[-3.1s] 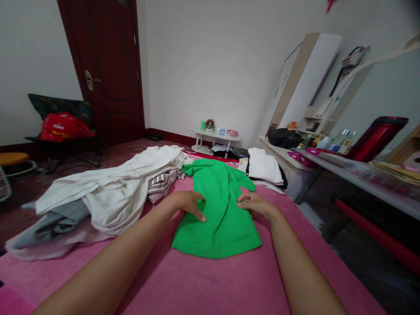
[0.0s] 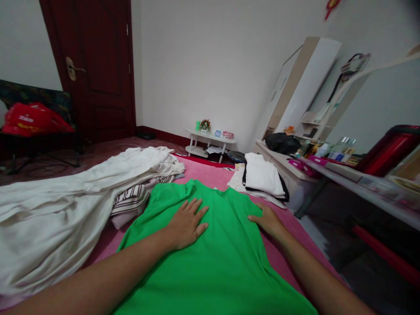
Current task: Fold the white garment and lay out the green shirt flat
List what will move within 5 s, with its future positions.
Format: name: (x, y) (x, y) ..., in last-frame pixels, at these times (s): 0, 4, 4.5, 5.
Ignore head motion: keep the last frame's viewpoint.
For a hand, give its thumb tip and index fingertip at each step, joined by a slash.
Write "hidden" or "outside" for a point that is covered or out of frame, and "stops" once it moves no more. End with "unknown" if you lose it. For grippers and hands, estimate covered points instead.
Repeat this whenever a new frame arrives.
green short-sleeved shirt: (211, 247) (197, 265) (203, 270) (213, 256)
left hand: (208, 226)/(208, 209) outside outside (173, 300)/(188, 279)
right hand: (251, 215)/(250, 207) outside/(265, 274) unknown

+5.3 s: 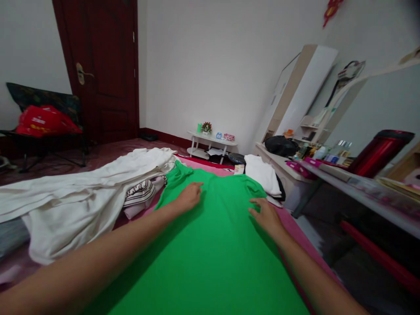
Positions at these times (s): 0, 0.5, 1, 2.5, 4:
green short-sleeved shirt: (213, 241) (212, 232) (204, 227) (204, 234) (221, 227)
left hand: (201, 191)/(204, 185) (193, 185)/(190, 179) (195, 186)/(190, 179) (182, 171)/(179, 169) (228, 285)/(215, 285)
right hand: (248, 208)/(246, 201) (239, 198)/(244, 196) (220, 182)/(225, 180) (205, 188)/(206, 183) (216, 185)/(220, 178)

